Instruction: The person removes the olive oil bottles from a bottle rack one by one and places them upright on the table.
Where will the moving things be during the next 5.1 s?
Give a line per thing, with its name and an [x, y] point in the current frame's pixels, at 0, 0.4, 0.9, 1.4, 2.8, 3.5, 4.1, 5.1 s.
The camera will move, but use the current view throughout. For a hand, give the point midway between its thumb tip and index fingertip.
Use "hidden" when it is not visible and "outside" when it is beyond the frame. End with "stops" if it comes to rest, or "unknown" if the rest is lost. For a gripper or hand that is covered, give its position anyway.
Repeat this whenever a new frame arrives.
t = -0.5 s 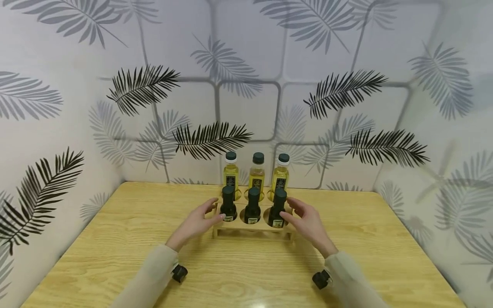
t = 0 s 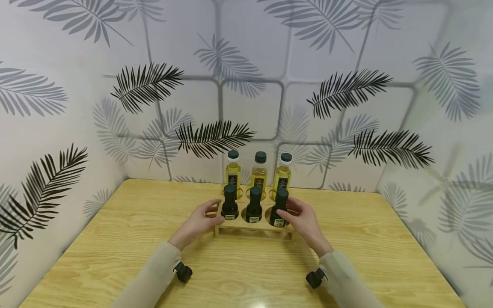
small dark olive oil bottle: [280, 208] [280, 208] [279, 208] [280, 208] [296, 193] [308, 189] stops
right hand: [279, 199] [276, 200] [275, 201] [277, 199] [293, 184] [303, 179] stops

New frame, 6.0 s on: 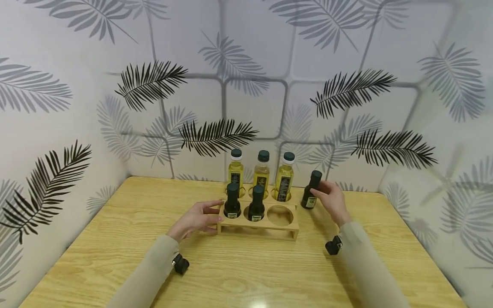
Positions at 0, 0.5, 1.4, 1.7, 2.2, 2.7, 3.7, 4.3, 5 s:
right hand: [308, 183] [310, 188] [291, 195] [283, 196] [267, 200] [259, 198] [254, 202] [253, 202] [260, 192]

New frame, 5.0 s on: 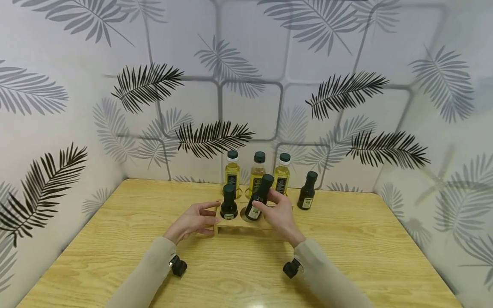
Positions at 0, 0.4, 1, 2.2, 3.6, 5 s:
small dark olive oil bottle: [259, 198] [267, 195] [279, 194] [308, 197] [326, 198] hidden
right hand: [256, 193] [267, 188] [275, 187] [304, 190] [322, 189] unknown

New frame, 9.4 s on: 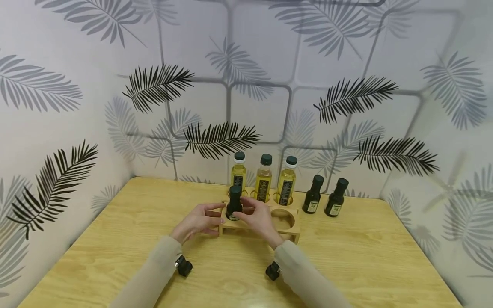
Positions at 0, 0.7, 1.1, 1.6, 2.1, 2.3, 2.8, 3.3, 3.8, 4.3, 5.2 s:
small dark olive oil bottle: [234, 204] [234, 204] [234, 204] [237, 200] [242, 194] [246, 193] [255, 196] [268, 197] [283, 195] [296, 195] [316, 201]
right hand: [238, 200] [234, 202] [234, 202] [236, 196] [242, 188] [245, 188] [254, 190] [268, 190] [280, 190] [294, 190] [313, 196]

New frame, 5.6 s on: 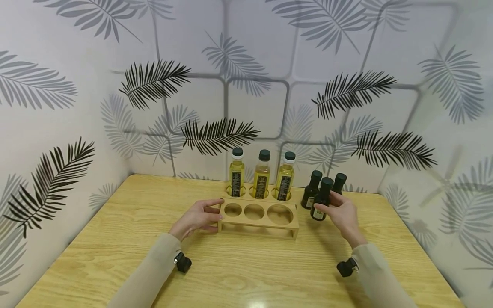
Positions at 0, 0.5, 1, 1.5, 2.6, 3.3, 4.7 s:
small dark olive oil bottle: [322, 200] [334, 204] [343, 204] [350, 204] [357, 199] stops
right hand: [317, 193] [329, 197] [335, 197] [342, 197] [350, 192] [351, 190] [355, 191]

